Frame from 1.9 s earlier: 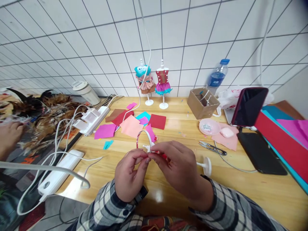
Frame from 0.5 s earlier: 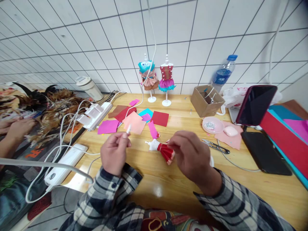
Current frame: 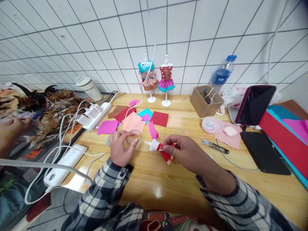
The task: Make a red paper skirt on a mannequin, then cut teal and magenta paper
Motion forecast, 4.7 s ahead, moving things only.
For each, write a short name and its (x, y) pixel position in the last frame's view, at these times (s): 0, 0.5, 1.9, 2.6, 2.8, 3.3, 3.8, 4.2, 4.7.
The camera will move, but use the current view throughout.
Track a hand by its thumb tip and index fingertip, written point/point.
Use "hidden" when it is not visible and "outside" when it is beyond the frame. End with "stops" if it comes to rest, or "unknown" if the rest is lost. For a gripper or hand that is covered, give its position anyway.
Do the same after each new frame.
white mini mannequin with red paper skirt: (165, 153) (166, 153) (168, 149) (169, 148) (169, 149) (169, 148) (169, 147) (168, 149) (168, 151)
left hand: (139, 139)/(136, 135) (158, 149)/(160, 153) (157, 146)/(160, 145) (155, 144)/(157, 145) (153, 144)/(156, 145) (156, 145)/(158, 147) stops
right hand: (163, 147)/(164, 153) (162, 148)/(160, 148) (163, 145)/(160, 145) (160, 144)/(157, 144) (159, 146)/(154, 145) (160, 146)/(159, 145) (161, 146)/(158, 146) (161, 145)/(160, 148) (160, 145)/(158, 146)

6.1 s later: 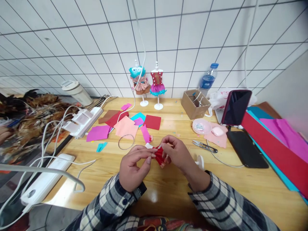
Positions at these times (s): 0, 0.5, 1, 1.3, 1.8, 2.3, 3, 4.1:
left hand: (150, 157)/(156, 157) (144, 160)/(150, 162) (144, 161)/(150, 164) (144, 162)/(149, 164) (149, 166)/(156, 166) (149, 161)/(154, 155) (141, 143)/(142, 141) (152, 136)/(152, 136)
right hand: (161, 146)/(163, 146) (206, 95)/(204, 90) unknown

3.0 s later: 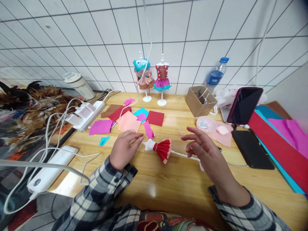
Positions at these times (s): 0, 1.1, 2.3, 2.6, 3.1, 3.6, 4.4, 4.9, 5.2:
left hand: (144, 139)/(144, 136) (156, 132)/(156, 132) (160, 140)/(157, 131) (161, 142)/(158, 125) (157, 141)/(153, 124) (160, 152)/(156, 140) (154, 155)/(152, 149) (150, 159)/(150, 156) (154, 161)/(156, 160)
right hand: (192, 143)/(188, 130) (174, 128)/(176, 118) (164, 139)/(168, 124) (164, 138)/(169, 125) (173, 129)/(165, 129) (162, 149)/(160, 152) (158, 160)/(161, 159) (183, 144)/(184, 121) (190, 155)/(196, 127)

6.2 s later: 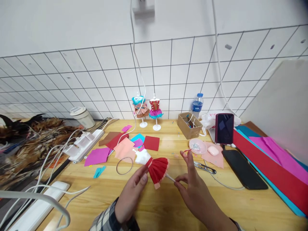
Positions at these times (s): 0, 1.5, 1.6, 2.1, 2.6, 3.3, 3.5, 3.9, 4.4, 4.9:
white mini mannequin with red paper skirt: (157, 169) (152, 185) (154, 184) (156, 185) (156, 188) (155, 192) (155, 194) (156, 196) (156, 192) (154, 198)
left hand: (148, 175)/(152, 165) (153, 171)/(154, 159) (155, 171)/(156, 159) (157, 172)/(159, 161) (160, 178)/(158, 162) (153, 182)/(154, 168) (152, 184)/(153, 171) (150, 185)/(150, 168) (148, 182)/(153, 170) (149, 188)/(150, 173)
right hand: (181, 181)/(190, 153) (156, 181)/(158, 169) (157, 179)/(160, 164) (161, 174)/(166, 167) (162, 176)/(164, 168) (162, 178)/(162, 169) (160, 180)/(163, 170) (159, 185)/(160, 176) (157, 183)/(161, 175) (153, 191)/(154, 177)

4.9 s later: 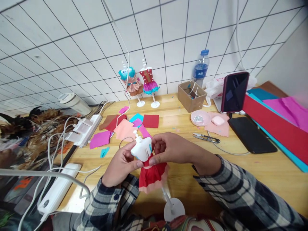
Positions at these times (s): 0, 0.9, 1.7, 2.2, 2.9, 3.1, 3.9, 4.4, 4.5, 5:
white mini mannequin with red paper skirt: (151, 172) hidden (155, 153) (149, 152) (150, 154) (150, 154) (148, 158) stops
thin roll of white tape: (127, 144) (127, 144) (127, 144) (127, 144) (127, 144) (127, 144) (126, 146) (124, 142) (123, 140) (139, 145)
right hand: (149, 167)/(150, 154) (168, 139)/(167, 123) (174, 152)/(169, 151) (164, 148)/(159, 146) (160, 147)/(162, 149) (158, 142)/(160, 146) (185, 134)/(181, 133) (178, 132)/(174, 130) (164, 142)/(160, 133) (145, 153)/(146, 145)

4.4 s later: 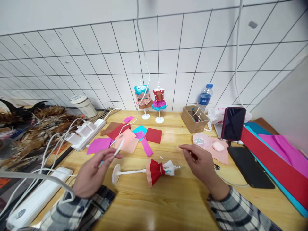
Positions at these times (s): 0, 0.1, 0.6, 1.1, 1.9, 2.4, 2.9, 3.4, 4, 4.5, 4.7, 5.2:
thin roll of white tape: (129, 152) (130, 151) (148, 159) (149, 156) (144, 160) (145, 160) (143, 164) (141, 164) (132, 147) (136, 155) (140, 154) (140, 154)
small strip of white tape: hidden hidden hidden hidden hidden hidden hidden hidden hidden (159, 163) (161, 164) (156, 169)
right hand: (184, 152)/(180, 149) (173, 160)/(170, 150) (155, 168)/(157, 160) (157, 167)/(158, 157) (155, 172)/(156, 165) (154, 166)/(152, 157) (156, 172)/(149, 167) (153, 171)/(150, 172) (155, 170)/(149, 176) (161, 164)/(158, 163) (159, 172)/(158, 163) (161, 170)/(156, 172)

